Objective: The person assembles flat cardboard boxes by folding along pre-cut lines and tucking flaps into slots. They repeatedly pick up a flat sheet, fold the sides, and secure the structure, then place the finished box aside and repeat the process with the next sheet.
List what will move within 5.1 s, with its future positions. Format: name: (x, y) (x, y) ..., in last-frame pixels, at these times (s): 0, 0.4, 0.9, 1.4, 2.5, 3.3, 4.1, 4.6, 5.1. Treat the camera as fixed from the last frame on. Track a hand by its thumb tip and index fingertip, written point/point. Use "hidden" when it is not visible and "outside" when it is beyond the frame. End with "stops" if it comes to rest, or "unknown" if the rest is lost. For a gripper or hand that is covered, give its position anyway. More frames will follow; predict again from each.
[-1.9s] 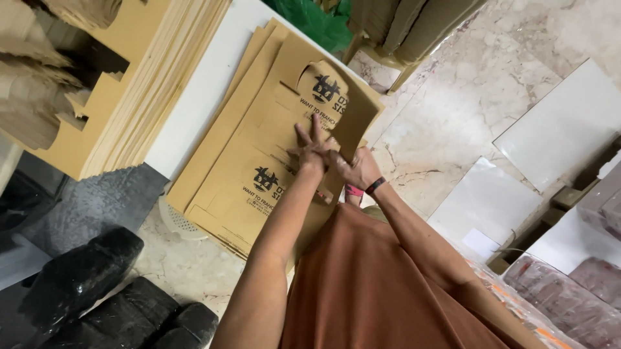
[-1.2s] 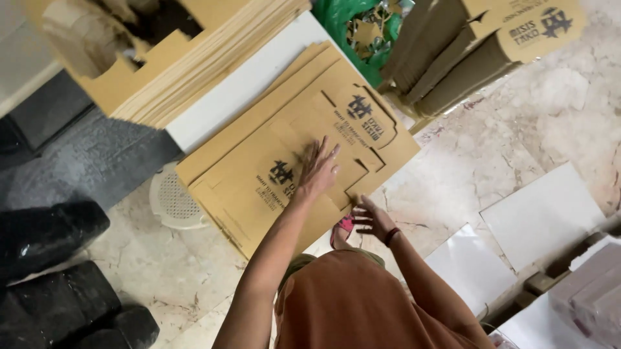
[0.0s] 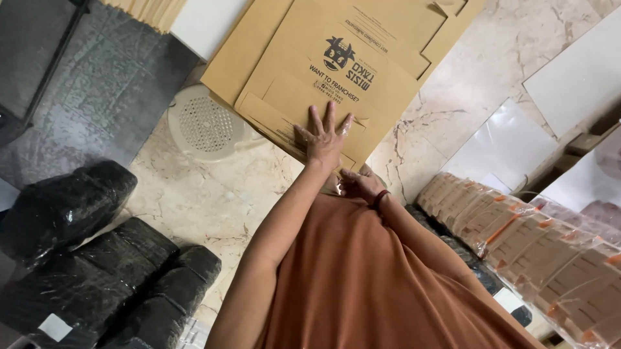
batch of printed die-cut cardboard sheets: (364, 44) (364, 36) (366, 34) (372, 33) (373, 24) (370, 28) (387, 17) (389, 32) (379, 41)
left hand: (331, 161)/(349, 118) (334, 161)/(348, 114) (332, 153)/(347, 104) (338, 136)/(349, 94) (366, 112)/(370, 64) (369, 115)/(372, 66) (359, 106)/(371, 77) (341, 88)/(357, 70) outside
right hand: (339, 172)/(344, 175) (345, 168)/(343, 173) (345, 157)/(345, 168) (373, 126)/(364, 135) (368, 110)/(367, 125) (374, 111)/(372, 116) (392, 67)/(389, 71) (401, 93)/(391, 101) (411, 73)/(402, 78)

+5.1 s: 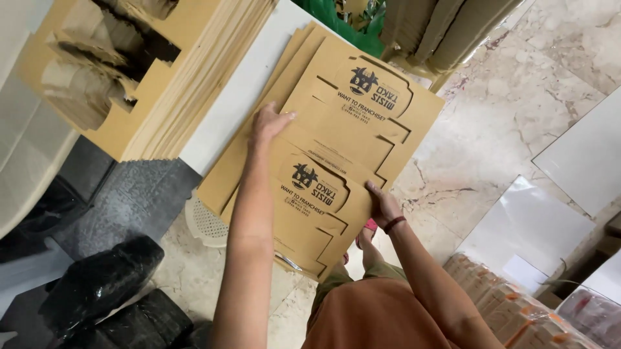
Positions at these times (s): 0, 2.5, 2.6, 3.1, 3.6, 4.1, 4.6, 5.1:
batch of printed die-cut cardboard sheets: (335, 155) (283, 174) (285, 170) (296, 157) (295, 155) (297, 159) (300, 154) (292, 142)
left hand: (295, 118)/(274, 104) (328, 219)/(334, 208) (327, 209)/(334, 205) (296, 255)/(292, 256) (312, 262)/(302, 259) (342, 93)/(329, 67) (318, 48)/(316, 43) (315, 37)/(300, 4)
right hand: (364, 181)/(362, 182) (242, 130)/(223, 96) (258, 115)/(233, 80) (416, 113)/(417, 118) (400, 100)/(405, 95) (410, 90)/(408, 100) (391, 105)/(398, 102) (387, 92)/(401, 91)

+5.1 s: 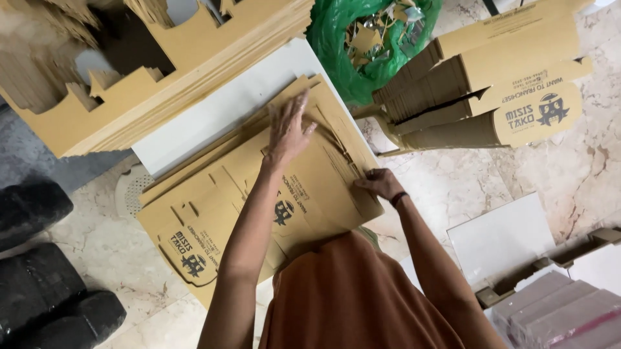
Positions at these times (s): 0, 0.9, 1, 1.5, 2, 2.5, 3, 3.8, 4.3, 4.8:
batch of printed die-cut cardboard sheets: (257, 204) (256, 199) (256, 198) (254, 197) (254, 199) (256, 198) (262, 190) (264, 198) (266, 195) (257, 190)
left hand: (312, 124)/(310, 92) (347, 200)/(343, 162) (349, 201)/(343, 164) (360, 198)/(336, 161) (348, 195)/(335, 158) (359, 199)/(334, 160) (316, 211)/(329, 179) (317, 222)/(341, 200) (314, 205)/(334, 190) (292, 207)/(321, 199)
right hand: (356, 182)/(368, 184) (362, 189)/(370, 184) (363, 191)/(370, 183) (361, 190)/(366, 184) (367, 189)/(374, 181) (353, 208)/(353, 227) (342, 213)/(338, 224) (312, 227)/(316, 224) (317, 218)/(321, 222) (305, 217)/(315, 226)

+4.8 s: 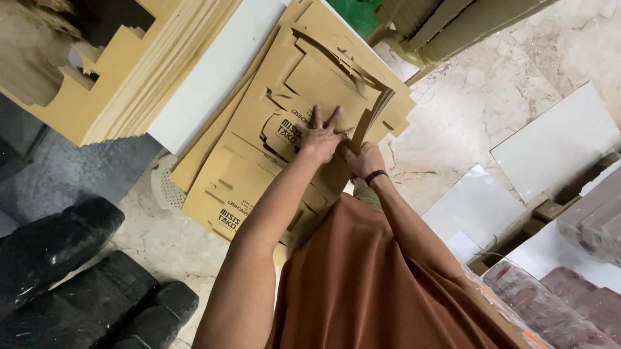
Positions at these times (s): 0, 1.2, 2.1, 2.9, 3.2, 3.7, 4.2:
bundle of cut-out cardboard box blanks: (310, 102) (310, 102) (392, 82) outside (386, 110) (304, 163) (311, 179)
left hand: (321, 150)/(349, 135) (364, 149)/(357, 118) (400, 145)/(380, 137) (411, 152)/(370, 109) (317, 131)/(260, 112) (286, 164)/(264, 153) (280, 180)/(244, 160)
right hand: (337, 153)/(350, 163) (405, 117)/(400, 127) (412, 87)/(407, 112) (486, 88)/(479, 75) (427, 127)/(444, 123) (382, 155)/(385, 134) (376, 160)/(380, 121)

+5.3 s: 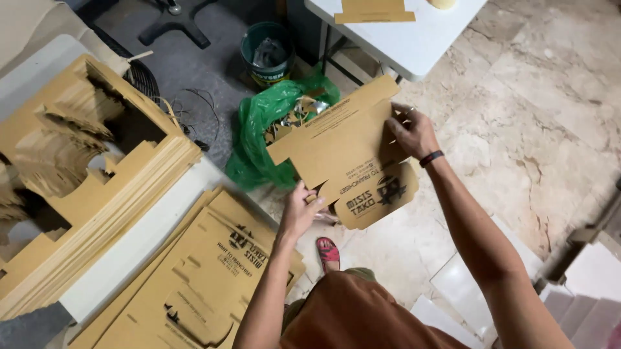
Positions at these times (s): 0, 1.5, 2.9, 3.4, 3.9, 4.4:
batch of printed die-cut cardboard sheets: (204, 296) (204, 296) (208, 293) (199, 292) (192, 301) (195, 304)
left hand: (320, 198)/(307, 180) (222, 312)/(192, 324) (196, 347)/outside outside outside/(148, 338) outside/(163, 328)

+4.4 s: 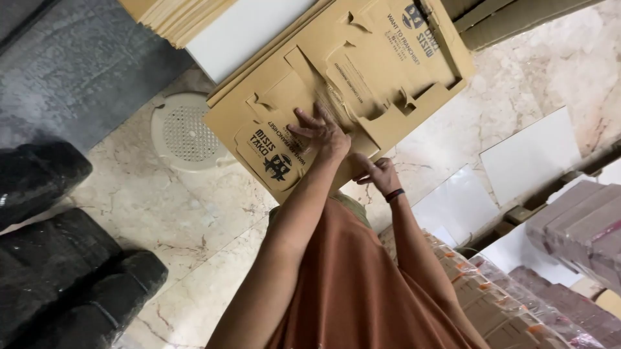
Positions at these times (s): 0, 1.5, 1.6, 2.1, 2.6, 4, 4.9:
batch of printed die-cut cardboard sheets: (340, 92) (351, 105) (349, 106) (351, 105) (352, 106) (348, 100) (353, 100)
left hand: (351, 137)/(315, 105) (322, 160)/(344, 141) (316, 163)/(341, 148) (333, 164)/(335, 159) (315, 153)/(327, 145) (294, 189)/(286, 192) (288, 186)/(292, 191)
right hand: (358, 156)/(359, 174) (332, 182)/(336, 182) (335, 176)/(336, 180) (332, 167)/(335, 173) (339, 169)/(343, 174) (474, 54)/(461, 44) (448, 14)/(455, 13)

